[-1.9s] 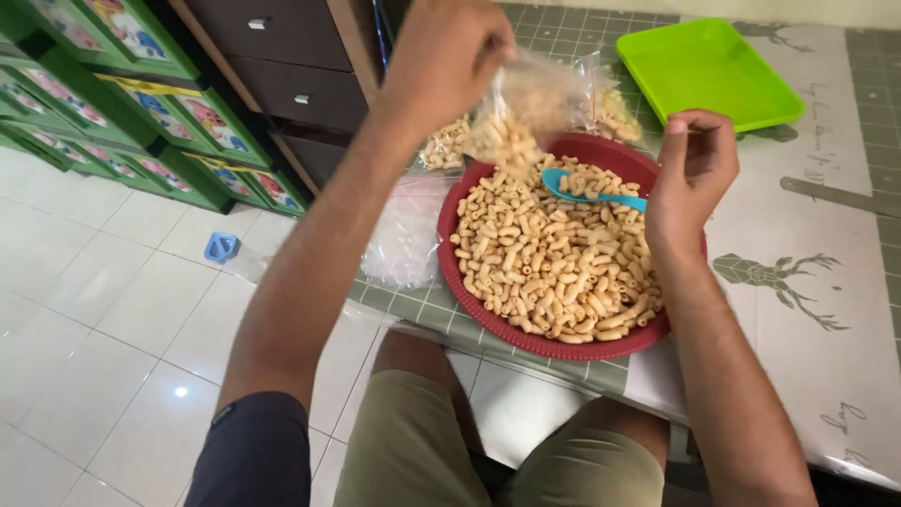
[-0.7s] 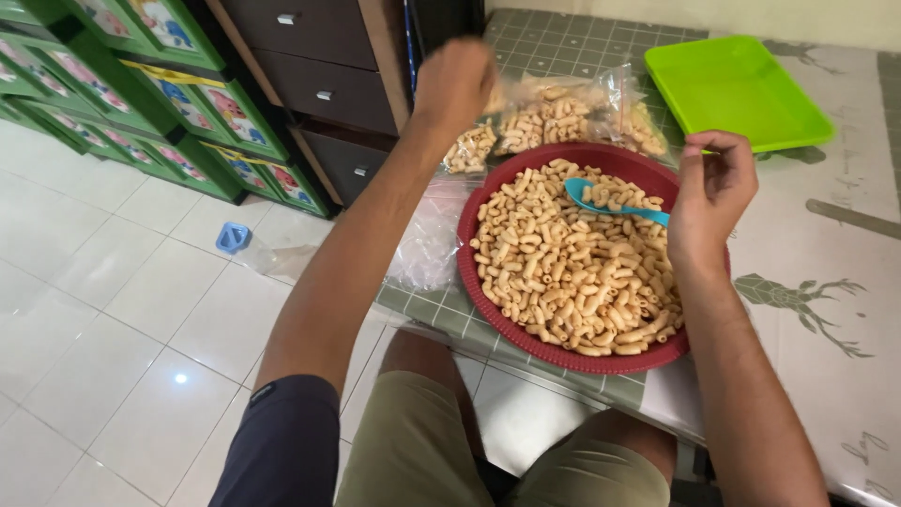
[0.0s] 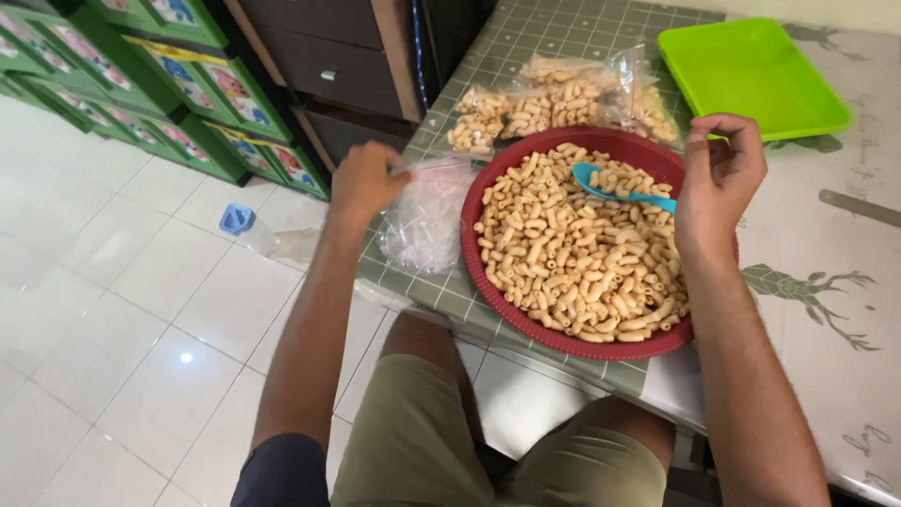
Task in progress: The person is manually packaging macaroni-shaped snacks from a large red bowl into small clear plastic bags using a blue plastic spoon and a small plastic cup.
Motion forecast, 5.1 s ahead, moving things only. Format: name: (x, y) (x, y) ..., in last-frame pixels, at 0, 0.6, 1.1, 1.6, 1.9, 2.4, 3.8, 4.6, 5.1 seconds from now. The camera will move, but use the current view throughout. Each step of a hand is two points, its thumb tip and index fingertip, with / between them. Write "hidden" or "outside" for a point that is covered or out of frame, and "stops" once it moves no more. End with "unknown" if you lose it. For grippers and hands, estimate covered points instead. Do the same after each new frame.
small clear zip bag: hidden (425, 209) (487, 102) (633, 133) (633, 131) (631, 180) (598, 139) (571, 150) (592, 156)
left hand: (415, 176)/(403, 164) (397, 183)/(396, 184) (444, 99)/(438, 100) (645, 191)/(641, 148) (632, 186)/(626, 150) (594, 175)/(594, 133) (532, 111)/(535, 134) (529, 125)/(516, 144) (594, 216)/(616, 113)
right hand: (701, 133)/(699, 127) (694, 138)/(693, 129) (684, 137)/(686, 126) (632, 156)/(628, 146) (645, 153)/(646, 151) (639, 166)/(627, 166) (641, 168)/(632, 149) (629, 158)/(626, 165) (609, 176)/(604, 182)

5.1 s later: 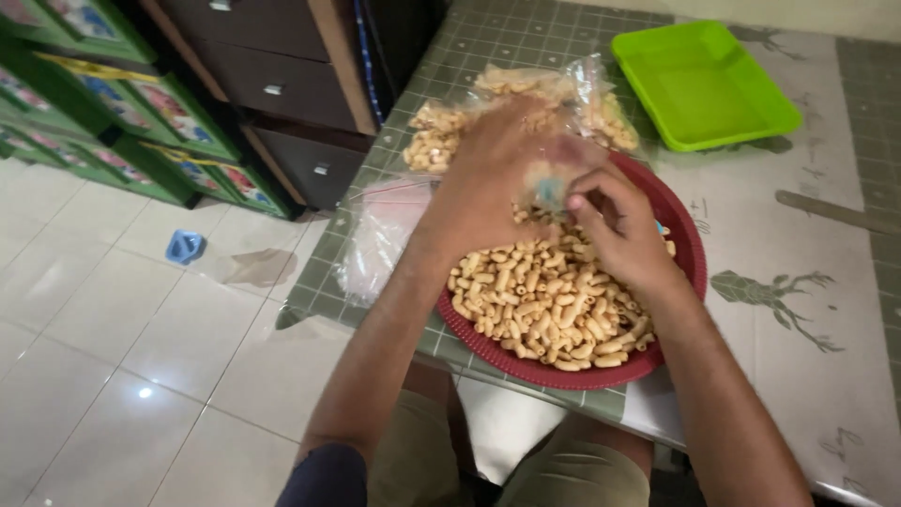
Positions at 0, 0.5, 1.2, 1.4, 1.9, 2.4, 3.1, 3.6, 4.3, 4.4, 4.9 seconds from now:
small clear zip bag: (552, 176) (539, 177) (547, 176) (550, 174) (545, 174) (546, 172) (547, 173) (547, 172) (540, 163) stops
blue plastic spoon: (566, 201) (566, 201) (566, 201) (566, 201) (566, 201) (566, 201) (566, 201) (566, 201) (592, 208) (590, 202) (615, 175)
left hand: (559, 238)/(574, 131) (555, 215)/(555, 130) (558, 216)/(565, 120) (557, 217)/(568, 123) (566, 219)/(570, 124) (554, 220)/(565, 127) (564, 217)/(566, 127) (568, 212)/(568, 125) (561, 184)/(546, 116) stops
right hand: (571, 197)/(567, 203) (557, 195)/(558, 182) (558, 206)/(561, 199) (558, 206)/(558, 201) (559, 201)/(557, 187) (557, 198)/(556, 191) (559, 192)/(554, 190) (563, 193)/(556, 190) (632, 217)/(624, 199) (635, 208)/(631, 202) (656, 180)/(639, 165)

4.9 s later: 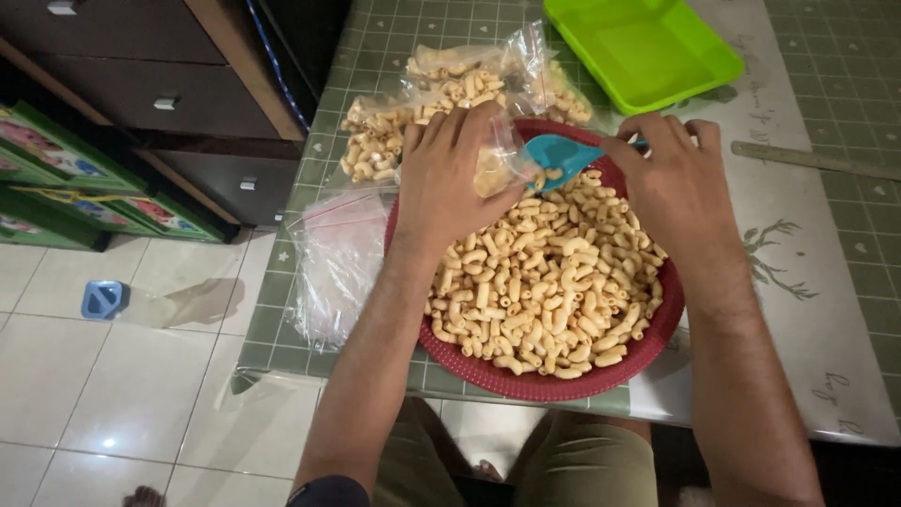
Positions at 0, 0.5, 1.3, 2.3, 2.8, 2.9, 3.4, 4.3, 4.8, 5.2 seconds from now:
small clear zip bag: (501, 159) (491, 157) (482, 147) (487, 148) (491, 159) (494, 158) (478, 146) (503, 166) (496, 153) (461, 140)
blue plastic spoon: (580, 156) (561, 127) (582, 144) (556, 173) (573, 117) (557, 124) (584, 143) (579, 120) (582, 111) (548, 167)
left hand: (528, 185)/(496, 107) (515, 177)/(489, 132) (510, 152)/(464, 100) (515, 155)/(474, 110) (513, 183)/(478, 127) (516, 180)/(480, 132) (513, 150)/(461, 89) (527, 188)/(496, 143) (523, 170)/(482, 105) (498, 134)/(450, 87)
right hand: (628, 159)/(608, 145) (629, 144)/(598, 126) (619, 169)/(605, 133) (595, 172)/(570, 161) (626, 137)/(601, 118) (601, 136)/(584, 137) (610, 155)/(605, 133) (638, 144)/(612, 122) (664, 144)/(616, 136) (581, 200)/(564, 167)

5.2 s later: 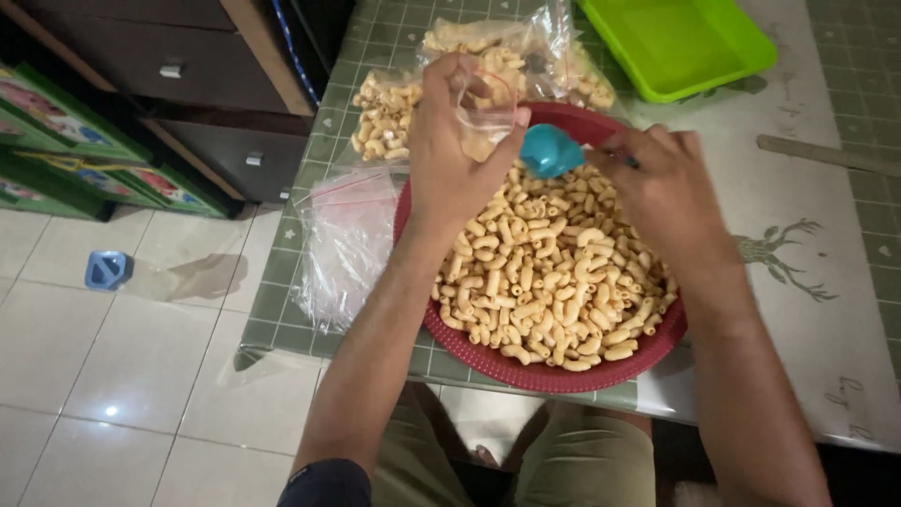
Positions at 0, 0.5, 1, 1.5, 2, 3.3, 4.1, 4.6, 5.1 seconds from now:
small clear zip bag: (484, 120) (499, 127) (524, 140) (512, 121) (480, 119) (526, 138) (483, 113) (479, 113) (486, 116)
blue plastic spoon: (570, 154) (594, 137) (610, 98) (632, 91) (565, 157) (602, 106) (584, 145) (593, 144) (589, 154)
left hand: (524, 115)/(476, 61) (535, 131)/(492, 79) (544, 168)/(514, 102) (551, 131)/(519, 80) (519, 110)/(482, 67) (551, 167)/(523, 101) (521, 114)/(487, 61) (518, 112)/(481, 64) (523, 118)/(486, 66)
right hand: (602, 189)/(587, 154) (646, 147)/(619, 127) (675, 126)/(647, 106) (697, 121)/(664, 99) (618, 170)/(586, 150) (682, 141)/(631, 129) (631, 177)/(610, 141) (660, 165)/(618, 136) (644, 165)/(609, 146)

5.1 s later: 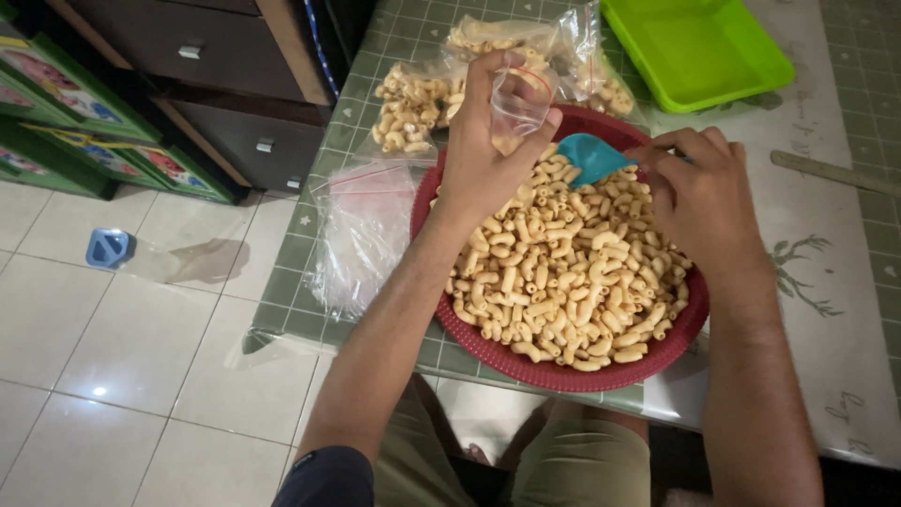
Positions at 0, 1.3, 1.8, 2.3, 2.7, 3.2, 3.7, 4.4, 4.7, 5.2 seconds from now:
small clear zip bag: (517, 113) (549, 126) (505, 109) (521, 109) (546, 135) (506, 116) (490, 111) (525, 119) stops
blue plastic spoon: (610, 158) (663, 89) (590, 162) (619, 135) (649, 99) (653, 120) (599, 158) (618, 148) (608, 164) (623, 159)
left hand: (553, 117)/(520, 63) (578, 150)/(560, 92) (545, 105)/(511, 56) (557, 117)/(526, 66) (576, 153)/(550, 104) (550, 105)/(515, 56) (529, 93)/(492, 50) (561, 125)/(530, 76) stops
right hand: (663, 171)/(631, 151) (738, 141)/(692, 116) (638, 175)/(610, 157) (667, 148)/(645, 127) (732, 145)/(684, 119) (695, 144)/(672, 118) (658, 175)/(621, 154) (678, 172)/(638, 144) (656, 169)/(622, 153) (666, 164)/(642, 147)

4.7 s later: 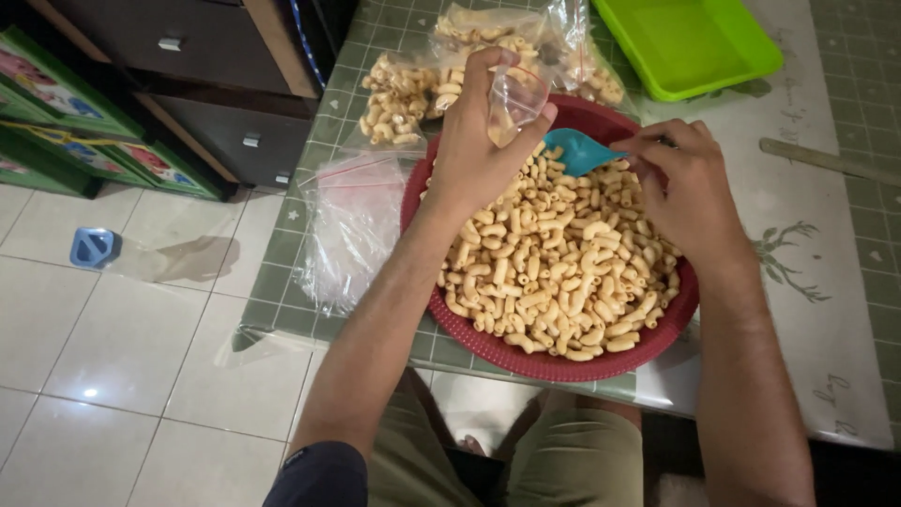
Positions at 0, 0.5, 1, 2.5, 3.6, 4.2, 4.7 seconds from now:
small clear zip bag: (514, 107) (518, 107) (517, 108) (492, 100) (518, 103) stops
blue plastic spoon: (598, 154) (613, 149) (620, 168) (587, 153) (595, 144) (570, 161) (614, 127)
left hand: (550, 111)/(517, 65) (555, 112)/(519, 63) (554, 113)/(520, 63) (531, 90)/(500, 46) (550, 111)/(520, 64) stops
right hand: (646, 158)/(612, 143) (656, 153)/(632, 136) (664, 161)/(642, 153) (643, 159)/(605, 149) (638, 158)/(612, 141) (608, 169)/(582, 156) (656, 134)/(643, 122)

